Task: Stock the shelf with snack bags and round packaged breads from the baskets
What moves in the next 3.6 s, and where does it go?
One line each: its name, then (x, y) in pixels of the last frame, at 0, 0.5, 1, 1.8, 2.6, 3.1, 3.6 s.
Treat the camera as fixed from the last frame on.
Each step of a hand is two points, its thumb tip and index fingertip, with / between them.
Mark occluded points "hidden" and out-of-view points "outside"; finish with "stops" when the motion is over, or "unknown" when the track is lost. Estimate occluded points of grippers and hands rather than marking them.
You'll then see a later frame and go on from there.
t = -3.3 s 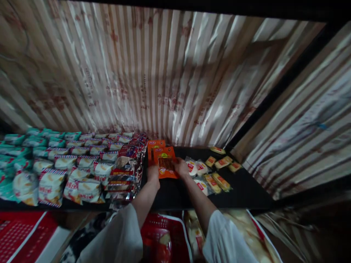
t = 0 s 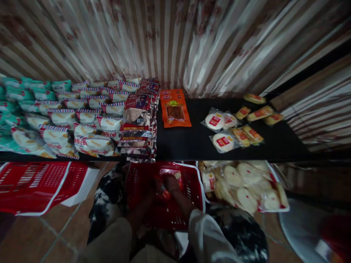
orange snack bag: (162, 191) (160, 197) (172, 207) (190, 136) (178, 117) stops
right hand: (168, 183)/(166, 184) (156, 204)/(153, 201) (182, 206)/(183, 192) (202, 134)/(201, 127) (186, 112)/(188, 109) (187, 111)/(189, 108) (170, 113)/(173, 105)

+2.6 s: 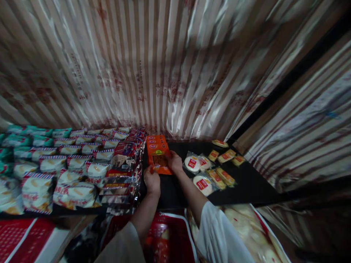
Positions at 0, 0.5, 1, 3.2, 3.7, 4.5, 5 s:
orange snack bag: (160, 159) (160, 161) (160, 161) (158, 149) stops
orange snack bag: hidden hidden hidden hidden outside (173, 223) (165, 173)
right hand: (167, 155)/(168, 152) (167, 155)/(169, 151) (153, 156)/(156, 148) unknown

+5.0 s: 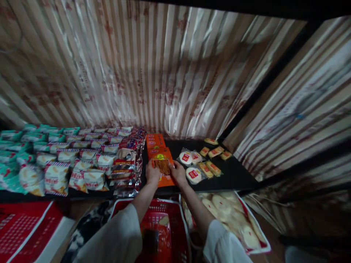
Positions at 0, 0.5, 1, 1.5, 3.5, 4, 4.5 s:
orange snack bag: hidden hidden hidden hidden (146, 259) (143, 252) (157, 237)
right hand: (170, 163)/(169, 162) (168, 157)/(168, 154) (167, 157)/(167, 155) (166, 158)/(166, 156) (146, 244)/(145, 244) (147, 247)/(146, 248) (165, 234)/(164, 232)

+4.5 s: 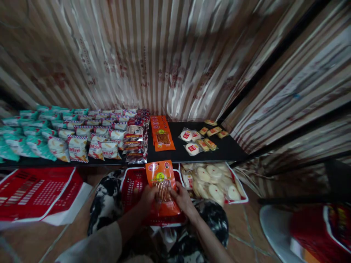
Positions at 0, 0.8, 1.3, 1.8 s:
orange snack bag: (163, 188) (166, 145) stops
right hand: (169, 186)/(168, 187) (172, 142)/(172, 142) (171, 139)/(172, 140) (171, 139)/(173, 137)

